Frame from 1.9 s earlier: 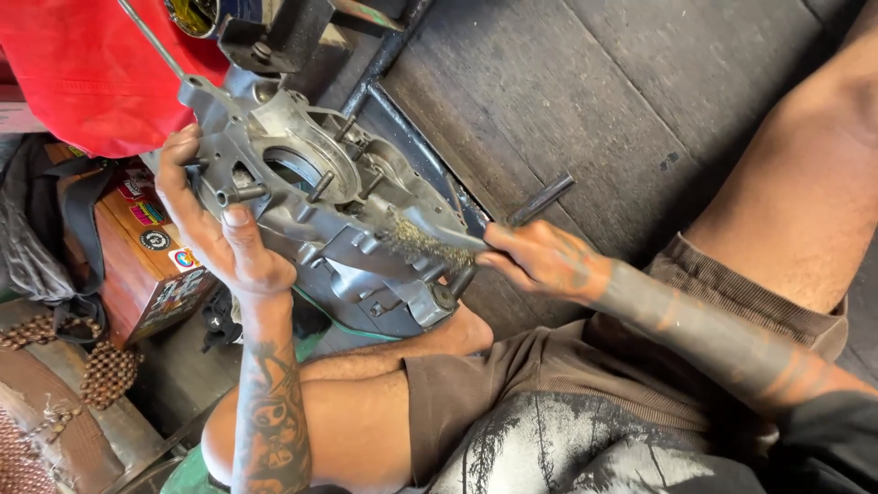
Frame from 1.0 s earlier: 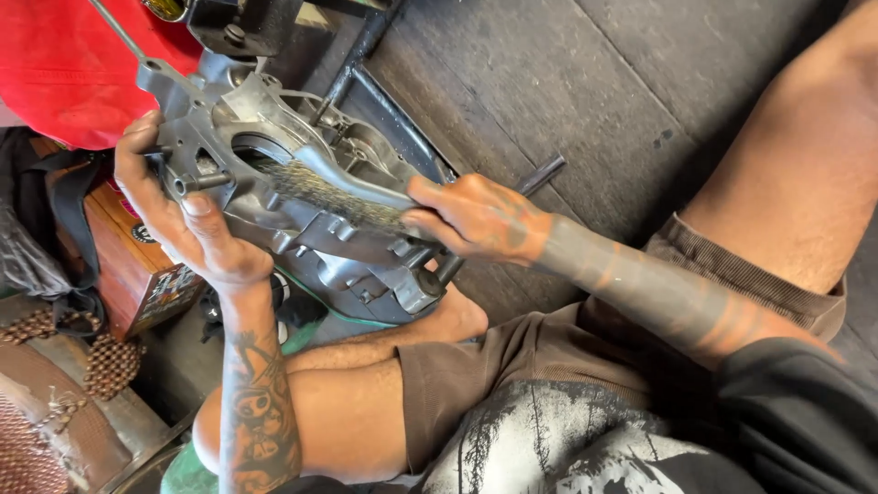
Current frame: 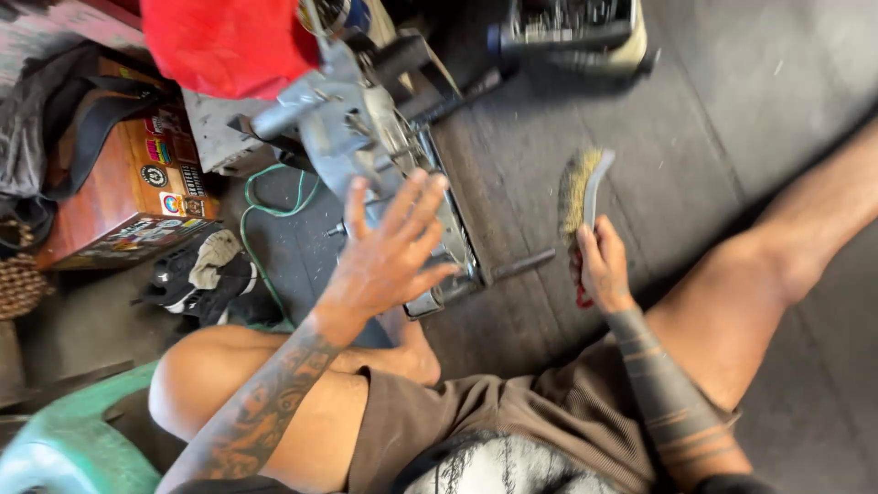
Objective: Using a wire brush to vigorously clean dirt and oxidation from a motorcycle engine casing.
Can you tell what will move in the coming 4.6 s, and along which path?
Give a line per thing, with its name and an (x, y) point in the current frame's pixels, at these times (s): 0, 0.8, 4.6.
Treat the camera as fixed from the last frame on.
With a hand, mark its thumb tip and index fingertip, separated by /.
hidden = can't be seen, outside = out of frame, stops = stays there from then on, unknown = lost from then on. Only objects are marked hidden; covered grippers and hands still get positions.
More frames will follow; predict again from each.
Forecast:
brass wire brush with grey and red handle: (587, 220) (532, 286) (498, 281)
left hand: (460, 265)/(430, 226) (387, 207)/(368, 141) (350, 126)/(307, 71)
right hand: (582, 227)/(587, 243) (529, 290)/(532, 302) (514, 314)/(507, 268)

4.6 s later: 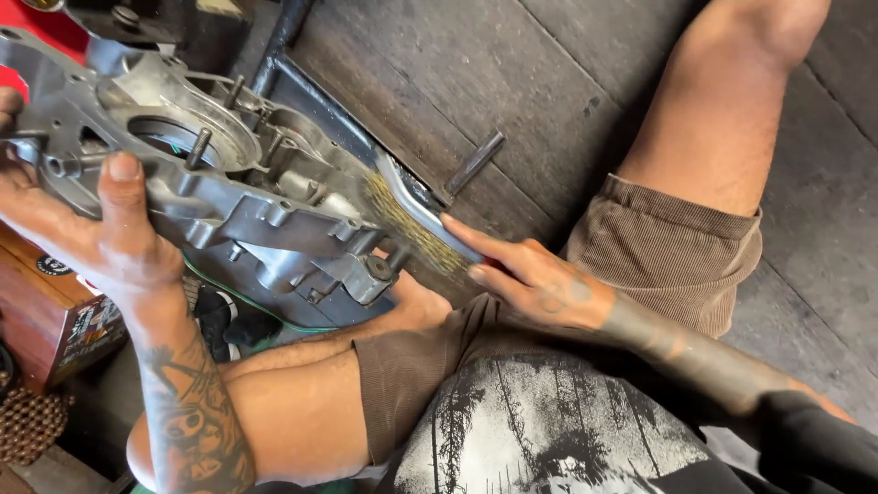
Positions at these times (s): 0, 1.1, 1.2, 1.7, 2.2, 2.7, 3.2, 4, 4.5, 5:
brass wire brush with grey and red handle: (439, 233) (441, 230) (417, 228) (423, 229) (438, 230) (400, 215) (388, 207) (433, 222) (425, 220) (400, 212)
left hand: (114, 161)/outside (109, 169)/outside (110, 164)/outside (103, 165)/outside (102, 160)/outside (104, 161)/outside (107, 160)/(2, 113) stops
right hand: (472, 264)/(443, 211) (475, 264)/(445, 217) (459, 262)/(428, 211) (467, 267)/(437, 218) (472, 266)/(441, 217) (449, 254)/(417, 204) (441, 249)/(406, 200) (474, 256)/(443, 210) (462, 259)/(430, 209) (450, 255)/(417, 205)

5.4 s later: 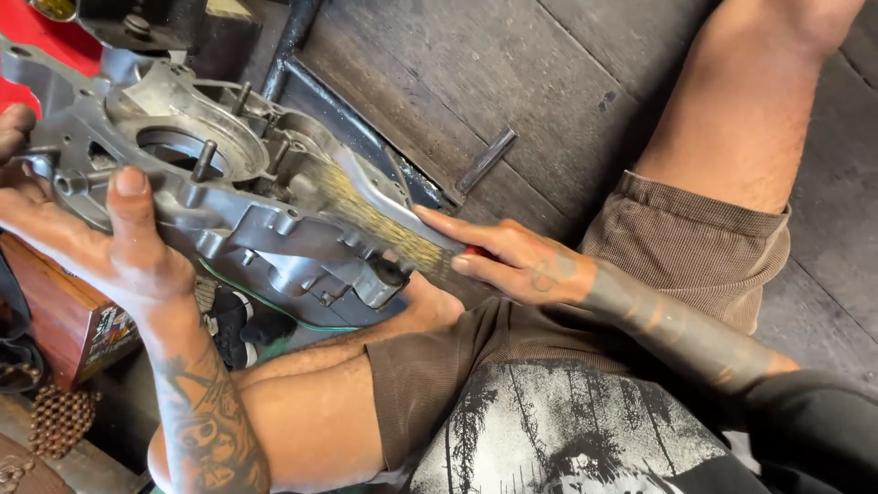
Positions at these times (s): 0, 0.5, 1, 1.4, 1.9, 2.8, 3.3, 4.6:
brass wire brush with grey and red handle: (407, 220) (450, 225) (416, 223) (410, 222) (448, 230) (437, 231) (422, 215) (436, 211)
left hand: (121, 174)/outside (121, 177)/(17, 133) (120, 178)/outside (121, 180)/outside (123, 177)/(19, 130) (124, 178)/(25, 131) (121, 180)/(19, 134) (116, 183)/(9, 135)
right hand: (460, 262)/(425, 211) (486, 261)/(453, 214) (467, 260)/(432, 210) (466, 264)/(431, 213) (491, 264)/(457, 218) (487, 266)/(448, 217) (478, 252)/(438, 205) (470, 236)/(435, 203)

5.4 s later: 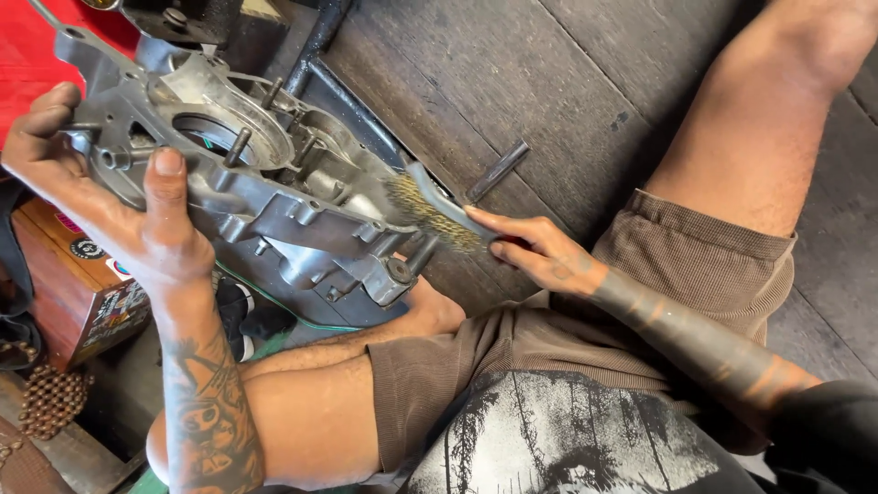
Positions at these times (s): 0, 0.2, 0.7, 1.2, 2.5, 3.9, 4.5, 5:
brass wire brush with grey and red handle: (458, 218) (396, 202) (429, 212) (455, 215) (417, 215) (451, 214) (409, 216) (424, 215)
right hand: (484, 245)/(458, 209) (443, 242)/(415, 203) (470, 245)/(441, 205) (480, 245)/(455, 205) (462, 250)/(436, 207) (491, 249)/(462, 210) (461, 254)/(433, 216) (474, 248)/(443, 209)

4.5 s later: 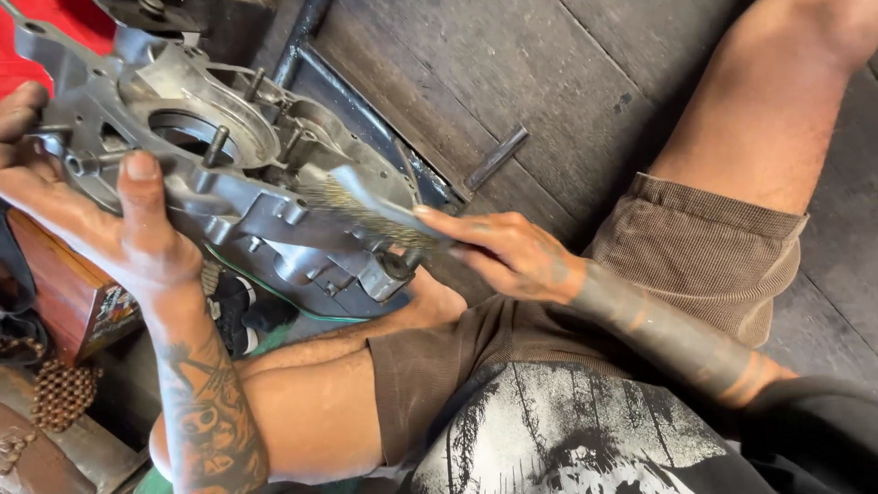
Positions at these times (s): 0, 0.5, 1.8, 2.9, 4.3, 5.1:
brass wire brush with grey and red handle: (405, 218) (420, 217) (453, 220) (386, 186) (429, 220) (408, 212)
right hand: (458, 256)/(429, 218) (472, 249)/(439, 210) (487, 252)/(459, 213) (435, 233)/(405, 187) (464, 253)/(438, 207) (455, 249)/(427, 205)

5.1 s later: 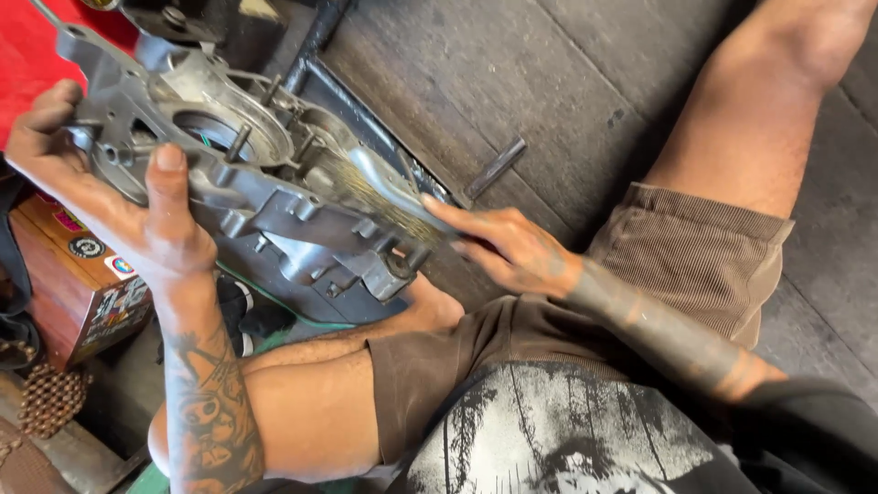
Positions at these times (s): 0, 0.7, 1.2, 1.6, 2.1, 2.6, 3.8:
brass wire brush with grey and red handle: (414, 209) (456, 223) (411, 204) (414, 201) (366, 176) (343, 163) (348, 169)
right hand: (458, 245)/(432, 202) (482, 256)/(453, 211) (452, 239)/(422, 193) (450, 237)/(421, 191) (422, 216)/(384, 168) (413, 213)/(372, 160) (413, 216)/(376, 169)

